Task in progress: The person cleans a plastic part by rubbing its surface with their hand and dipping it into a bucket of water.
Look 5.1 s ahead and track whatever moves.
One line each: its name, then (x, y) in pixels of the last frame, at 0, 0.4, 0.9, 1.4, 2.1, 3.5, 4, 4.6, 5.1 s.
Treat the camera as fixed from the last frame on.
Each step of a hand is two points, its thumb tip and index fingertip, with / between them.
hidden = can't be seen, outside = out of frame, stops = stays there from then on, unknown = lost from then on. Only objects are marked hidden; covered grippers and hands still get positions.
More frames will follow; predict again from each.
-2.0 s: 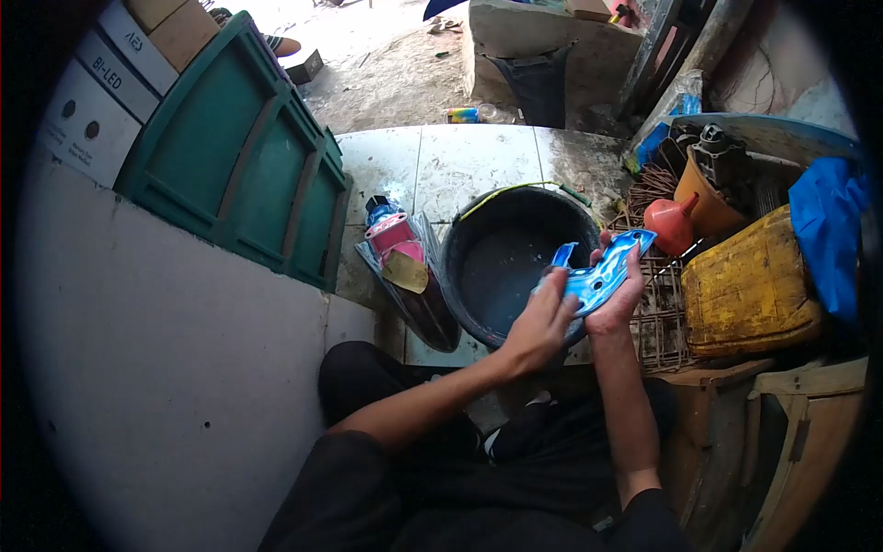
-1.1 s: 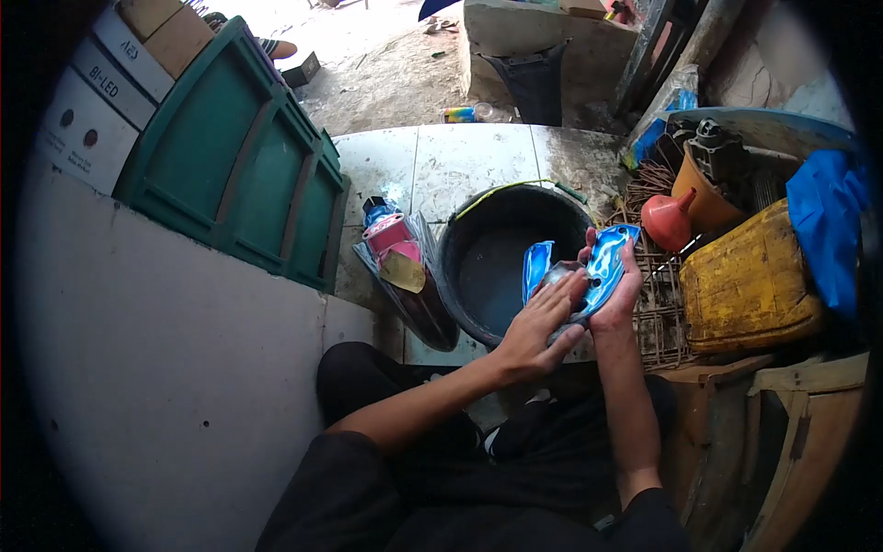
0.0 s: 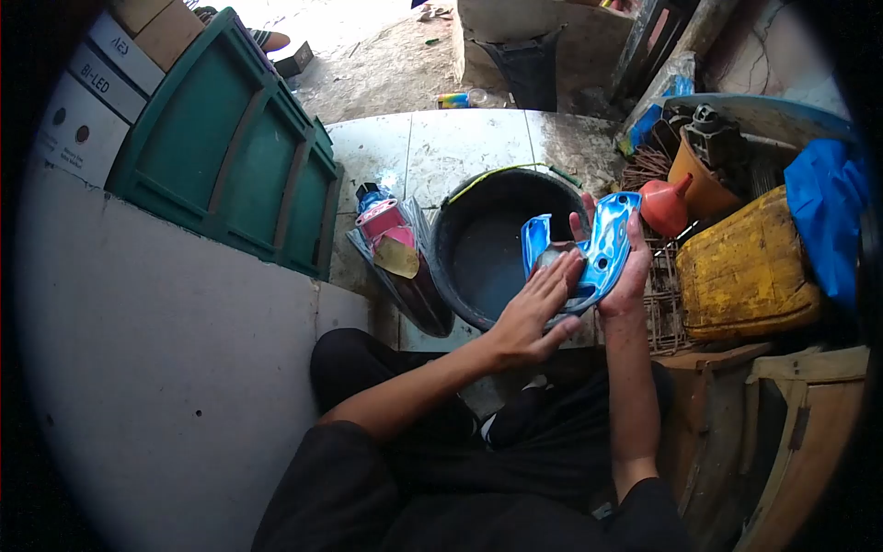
blue and white plastic cover: (589, 273) (570, 269) (563, 269) (563, 263) (586, 262) (565, 260) (555, 262) (565, 260) (589, 255)
small piece of sandpaper: (555, 261) (517, 255) (521, 252) (518, 255) (550, 258) (520, 258) (500, 241) (507, 240) (554, 254)
left hand: (571, 305)/(566, 252) (563, 278)/(542, 236) (557, 272)/(539, 239) (568, 277)/(536, 234) (582, 307)/(559, 248) (562, 279)/(535, 239) (550, 266)/(521, 235) (553, 269)/(528, 234) (558, 291)/(565, 251)
right hand: (631, 215)/(606, 199) (621, 217)/(594, 201) (611, 225)/(589, 205) (619, 220)/(591, 199) (621, 220)/(587, 197) (614, 216)/(585, 198) (609, 219)/(579, 202) (622, 219)/(594, 202) (630, 213)/(589, 205)

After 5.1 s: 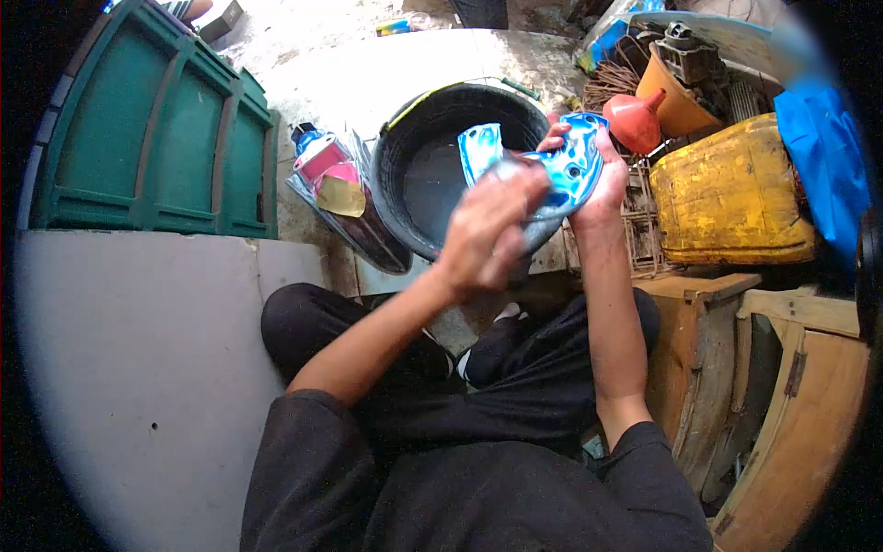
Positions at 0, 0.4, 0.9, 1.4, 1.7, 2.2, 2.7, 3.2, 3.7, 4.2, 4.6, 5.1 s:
blue and white plastic cover: (555, 171) (551, 172) (531, 162) (554, 146) (548, 145) (537, 150) (546, 151) (524, 156) (507, 152) (508, 142) (493, 147) (498, 144)
small piece of sandpaper: (512, 171) (513, 155) (503, 155) (515, 169) (501, 156) (469, 133) (501, 160) (488, 165) (479, 163) stops
left hand: (521, 214)/(525, 166) (514, 203)/(536, 167) (515, 208)/(518, 156) (533, 217)/(527, 164) (533, 215)/(521, 158) (494, 167)/(496, 136) (511, 187)/(513, 151) (493, 177)/(491, 150) (480, 172)/(481, 153) (475, 169)/(482, 160) (473, 170)/(482, 167) (476, 168)/(485, 168)
right hand: (600, 123)/(550, 116) (598, 121)/(552, 118) (537, 132)/(506, 123) (590, 124)/(549, 98) (588, 129)/(541, 97) (576, 137)/(533, 99) (583, 140)/(536, 103) (533, 152)/(515, 111) (507, 165)/(492, 121) (498, 165)/(491, 129) (491, 164)/(489, 127) (491, 158)/(488, 125)

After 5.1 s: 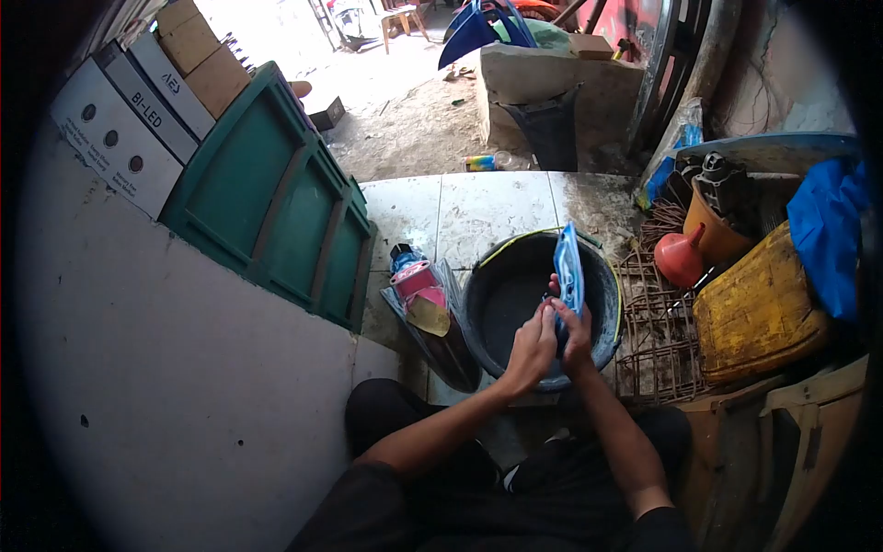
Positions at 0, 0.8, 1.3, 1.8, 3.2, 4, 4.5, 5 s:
blue and white plastic cover: (567, 291) (572, 296) (569, 300) (562, 303) (547, 289) (558, 283) (554, 287) (548, 291)
small piece of sandpaper: (546, 306) (548, 314) (548, 314) (539, 306) (531, 296) (543, 298) (537, 297) hidden
left hand: (549, 310)/(555, 309) (547, 315)/(550, 308) (547, 315)/(553, 319) (540, 307)/(549, 318) (532, 295)/(545, 297) (539, 299)/(551, 302) (537, 297)/(552, 312) (533, 291)/(554, 305)
right hand: (561, 303)/(561, 275) (568, 300)/(561, 276) (570, 302)/(560, 279) (566, 306)/(552, 282) (549, 305)/(534, 296) (554, 299)/(536, 297) (547, 303)/(536, 294) (551, 306)/(544, 290)

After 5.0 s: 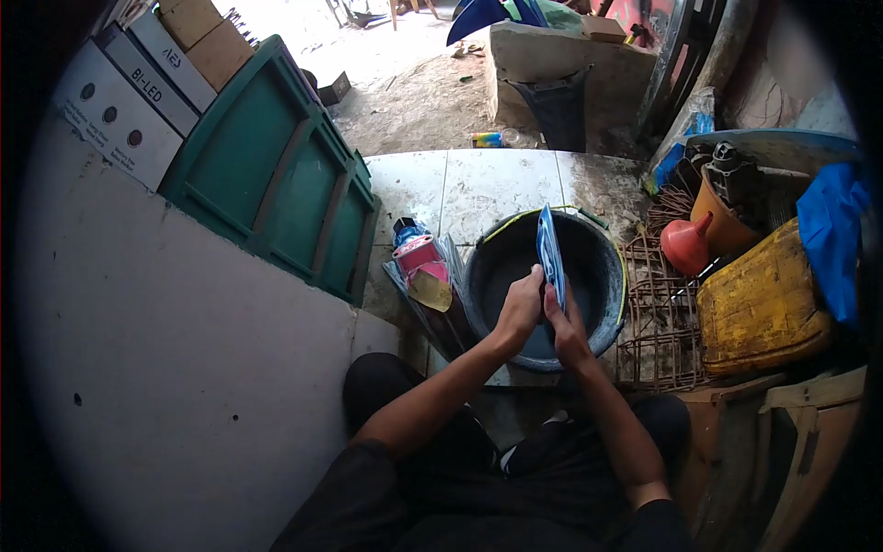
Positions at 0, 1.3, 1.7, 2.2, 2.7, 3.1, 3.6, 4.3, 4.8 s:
left hand: (538, 269)/(558, 283) (534, 270)/(559, 274) (538, 269)/(563, 278) (540, 269)/(565, 289) (545, 273)/(560, 279) (549, 270)/(559, 273) (543, 267)/(568, 281) (531, 263)/(551, 267) (546, 272)/(552, 267)
right hand: (556, 284)/(549, 268) (553, 287)/(553, 261) (564, 280)/(550, 277) (557, 287)/(546, 272) (571, 283)/(554, 275) (576, 281)/(557, 273) (569, 286)/(553, 275) (560, 286)/(545, 274) (564, 277)/(543, 269)

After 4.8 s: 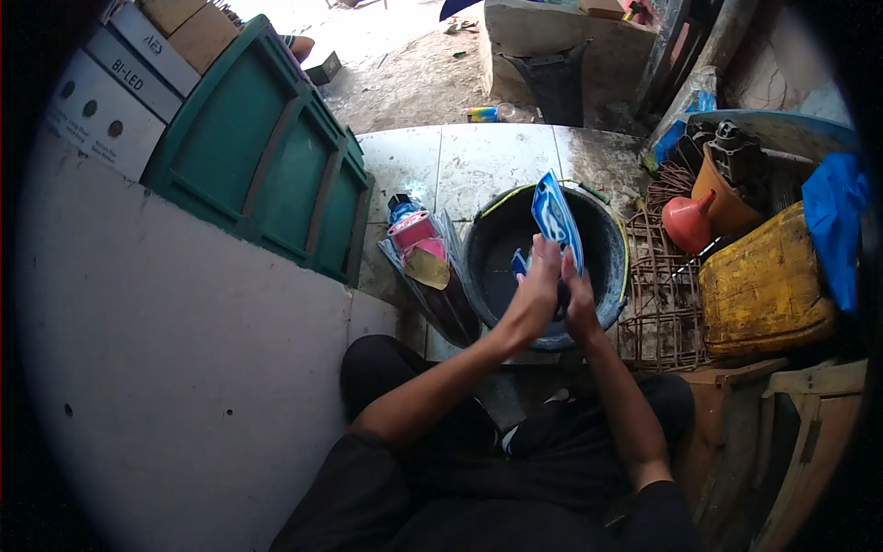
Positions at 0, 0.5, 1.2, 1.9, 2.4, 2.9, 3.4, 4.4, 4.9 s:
blue and white plastic cover: (563, 239) (564, 245) (585, 254) (605, 253) (607, 258) stops
small piece of sandpaper: hidden (543, 252) (528, 244) (561, 262) (548, 244) (547, 241) (545, 242) (554, 253) (525, 238)
left hand: (549, 247)/(554, 242) (565, 262)/(560, 242) (574, 262)/(541, 235) (583, 293)/(564, 249) (577, 285)/(572, 248) (584, 286)/(574, 245) (582, 292)/(582, 256) (589, 304)/(585, 262) (565, 270)/(560, 239)
right hand: (568, 253)/(545, 244) (586, 253)/(554, 245) (630, 246)/(594, 228) (669, 236)/(618, 208) (673, 238)/(621, 212) stops

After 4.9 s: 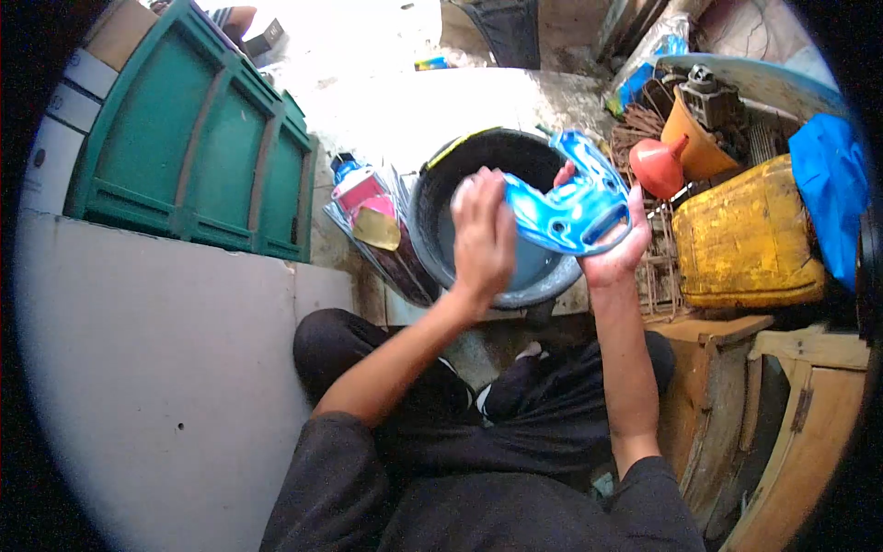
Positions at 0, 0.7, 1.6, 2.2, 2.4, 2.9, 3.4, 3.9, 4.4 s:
small piece of sandpaper: (473, 188) (490, 184) (482, 184) (531, 226) (515, 212) (533, 223) (505, 205) (486, 193) (487, 182)
left hand: (522, 221)/(514, 186) (515, 219)/(514, 187) (518, 229)/(525, 198) (517, 230)/(529, 204) (516, 229)/(527, 201) (534, 248)/(547, 223) (525, 237)/(536, 208) (510, 221)/(525, 199) (518, 215)/(518, 182)

